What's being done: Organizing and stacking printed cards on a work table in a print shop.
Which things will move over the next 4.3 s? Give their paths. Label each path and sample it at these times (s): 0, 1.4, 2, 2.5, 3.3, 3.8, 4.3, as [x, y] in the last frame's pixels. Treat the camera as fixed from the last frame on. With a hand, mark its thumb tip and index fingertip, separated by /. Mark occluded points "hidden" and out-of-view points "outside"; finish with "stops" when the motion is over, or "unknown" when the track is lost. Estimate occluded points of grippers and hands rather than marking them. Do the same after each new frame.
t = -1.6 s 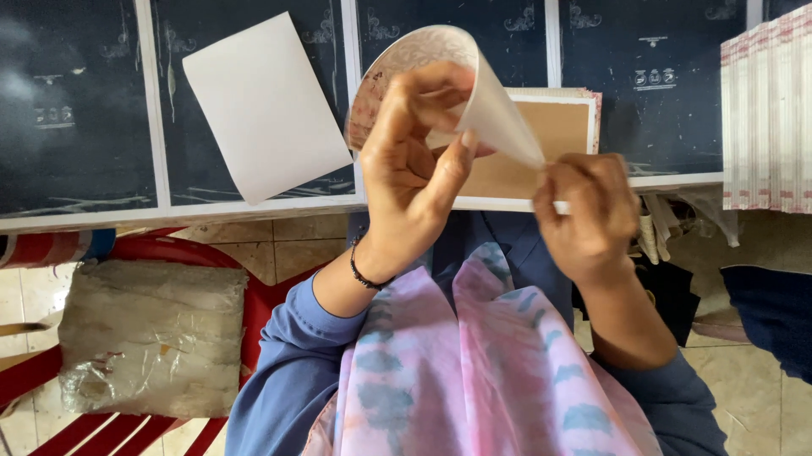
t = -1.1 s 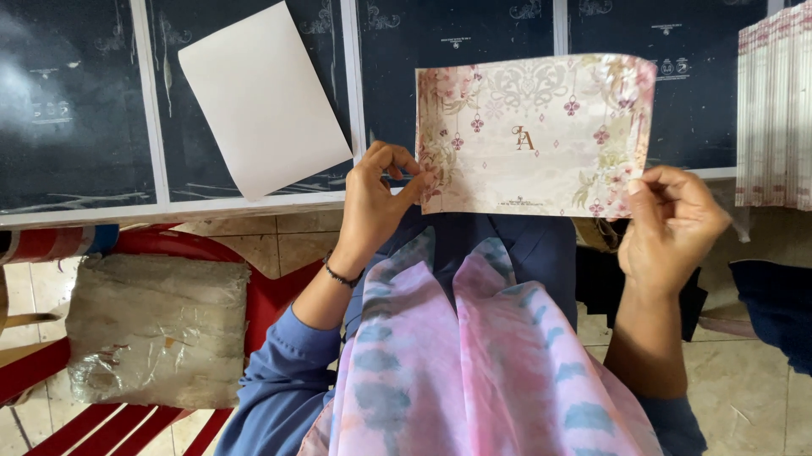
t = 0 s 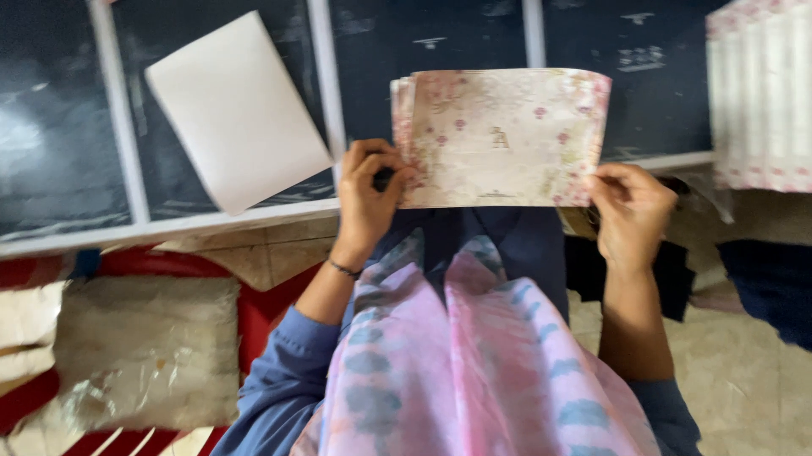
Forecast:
floral printed sheet: [504, 138] [496, 142] [496, 140] [491, 140] stops
left hand: [411, 167]/[402, 168] [409, 168]/[408, 147] [408, 146]/[411, 124] [409, 144]/[409, 107] [401, 138]/[405, 104] [401, 143]/[401, 120] [403, 144]/[402, 116]
right hand: [588, 175]/[598, 170] [572, 179]/[576, 165] [572, 179]/[576, 166] [580, 176]/[567, 112] [557, 47]/[575, 3] outside outside

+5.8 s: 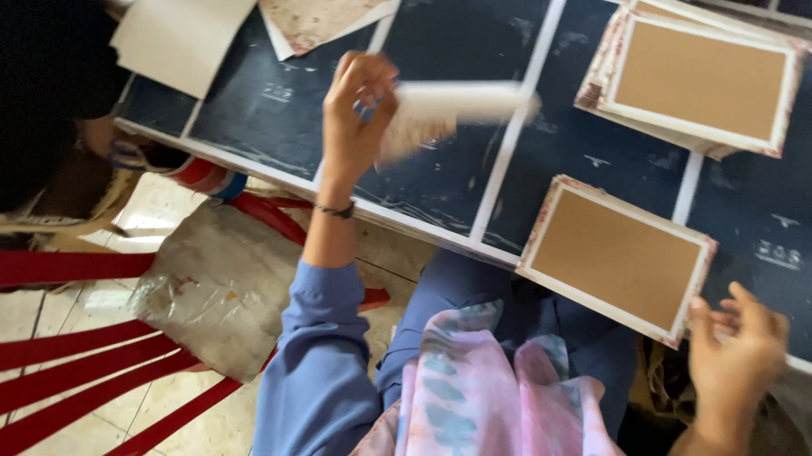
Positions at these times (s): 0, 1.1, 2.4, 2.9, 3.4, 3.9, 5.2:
floral printed sheet: [444, 114] [668, 243] [619, 256] stops
brown card board with floral border: [700, 81] [700, 81] [700, 81] [700, 81] [700, 81] [700, 81] [714, 213]
left hand: [389, 99]/[396, 83] [562, 250]/[554, 227] [542, 261]/[530, 251] [537, 261]/[524, 253] [542, 258]/[540, 238] [548, 239]/[557, 213] [541, 230]/[557, 211]
right hand: [699, 304]/[730, 289] [730, 327]/[750, 334] [669, 325]/[690, 325] [667, 323]/[685, 325] [669, 327]/[686, 314] [673, 332]/[692, 314] [797, 271]/[791, 247]

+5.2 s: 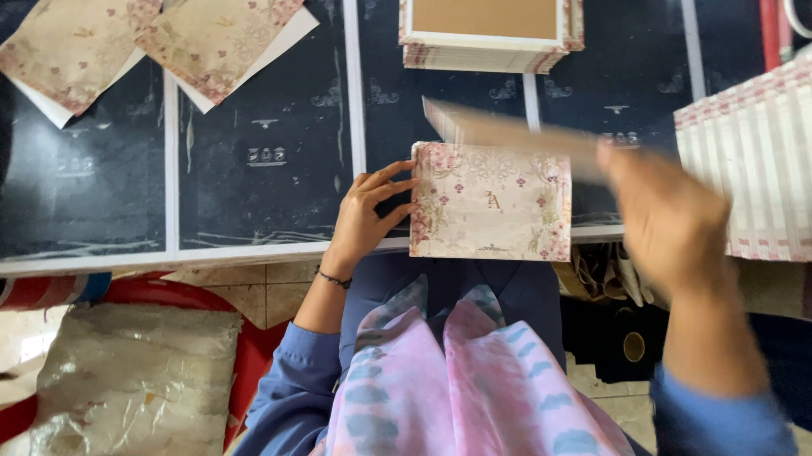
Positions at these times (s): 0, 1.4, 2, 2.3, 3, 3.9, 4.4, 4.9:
brown card board with floral border: [533, 142] [496, 207] [496, 207] [496, 207] [496, 207] hidden hidden hidden
floral printed sheet: [218, 38] [228, 33] [268, 178] [167, 139] [418, 170] [512, 204] [510, 203] [505, 200]
floral printed sheet: [289, 35] [294, 26] [291, 137] [295, 167] stops
left hand: [413, 205]/[419, 182] [167, 63]/[170, 61] [317, 225]/[315, 217] [143, 173]/[132, 177] [458, 219]/[461, 214] [422, 226]/[416, 225] stops
right hand: [618, 167]/[605, 147] [611, 252]/[612, 242] [369, 226]/[354, 215] [369, 222]/[361, 215] [470, 218]/[485, 214] [582, 246]/[590, 247] [577, 247]/[585, 247] [565, 242]/[576, 239]

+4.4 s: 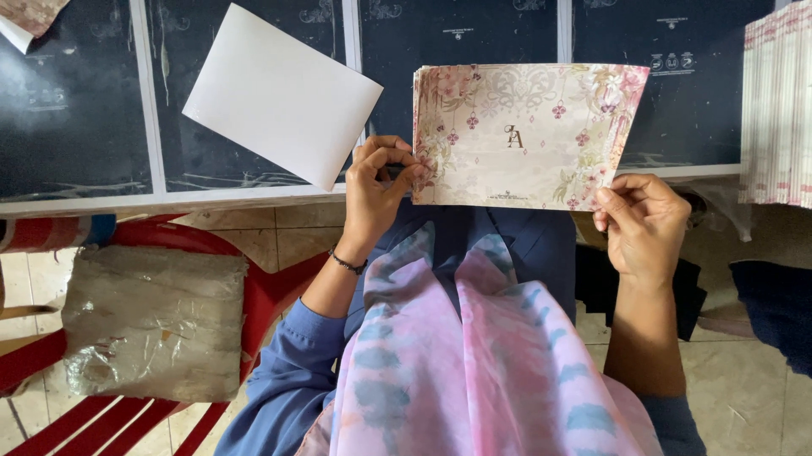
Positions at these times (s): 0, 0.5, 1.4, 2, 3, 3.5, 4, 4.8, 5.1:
floral printed sheet: [523, 136] [510, 134] [509, 136] [510, 140] [503, 138] [503, 138] [503, 138] hidden hidden
floral printed sheet: [282, 96] [282, 96] [282, 96] [282, 96] [282, 96] [282, 96] [282, 96] [282, 96] [266, 51]
brown card board with floral border: outside outside outside outside outside outside outside [486, 138] [481, 150]
left hand: [421, 165]/[415, 166] [424, 166]/[414, 164] [424, 166]/[410, 158] [427, 156]/[416, 138] [349, 157]/[346, 130] [287, 182]/[294, 153] [292, 176]/[299, 159] [301, 154]/[306, 144] [266, 98]/[266, 101]
right hand: [599, 190]/[608, 190] [586, 184]/[599, 181] [589, 188]/[607, 182] [587, 193]/[597, 174] outside outside unknown

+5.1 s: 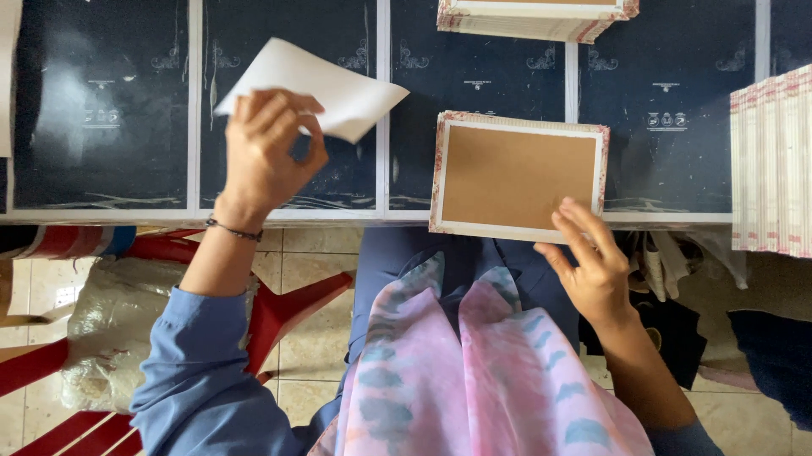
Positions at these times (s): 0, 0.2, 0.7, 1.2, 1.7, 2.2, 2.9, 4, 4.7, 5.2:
floral printed sheet: [315, 91] [314, 117] [422, 196] [539, 152] [536, 177] [532, 176] [520, 175] stops
brown card board with floral border: [533, 4] [533, 4] [533, 4] [533, 4] [533, 4] [533, 4] [533, 4] [533, 4] [533, 4] outside
left hand: [313, 131]/[314, 134] [283, 88]/[284, 93] [416, 155]/[417, 154] [391, 136]/[377, 89] [440, 202]/[432, 203] [441, 204]/[432, 203] [439, 206]/[427, 203] [438, 184]/[440, 149] [441, 185]/[440, 150] [431, 173]/[439, 156]
right hand: [540, 239]/[552, 217] [545, 212]/[550, 192] [539, 179]/[553, 178] [633, 201]/[646, 204] [615, 223]/[623, 226] [606, 218]/[614, 222] [589, 216]/[601, 214] [589, 221]/[599, 209] [569, 55]/[588, 23] [682, 2]/[666, 2]

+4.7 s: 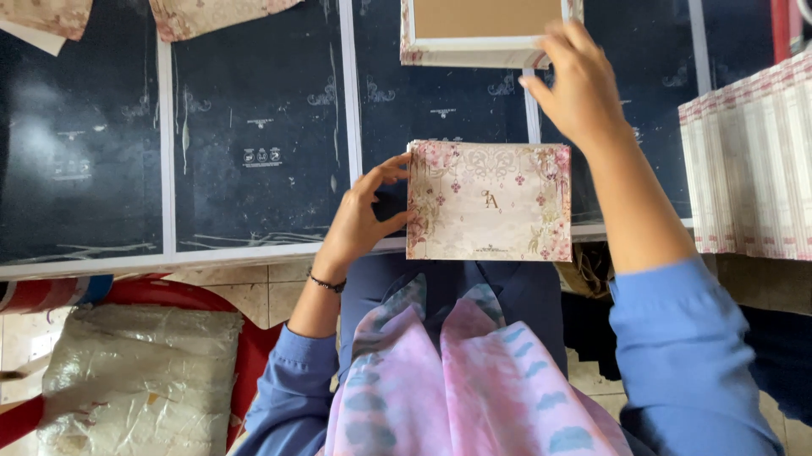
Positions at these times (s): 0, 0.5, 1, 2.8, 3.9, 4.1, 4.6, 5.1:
brown card board with floral border: [487, 18] [529, 29] [494, 204] [498, 204] hidden hidden hidden hidden
floral printed sheet: [218, 15] [218, 15] [218, 15] [142, 60] [530, 186] [520, 194] [510, 196] [507, 196]
left hand: [414, 214]/[410, 180] [403, 202]/[411, 186] [320, 141]/[328, 131] outside [421, 209]/[410, 185] [418, 223]/[414, 220] stops
right hand: [525, 83]/[539, 54] [615, 38]/[601, 38] [508, 265]/[515, 244] [349, 163]/[338, 157] [603, 239]/[609, 235] [591, 240]/[597, 239] [582, 241]/[587, 239] [573, 241]/[586, 239]

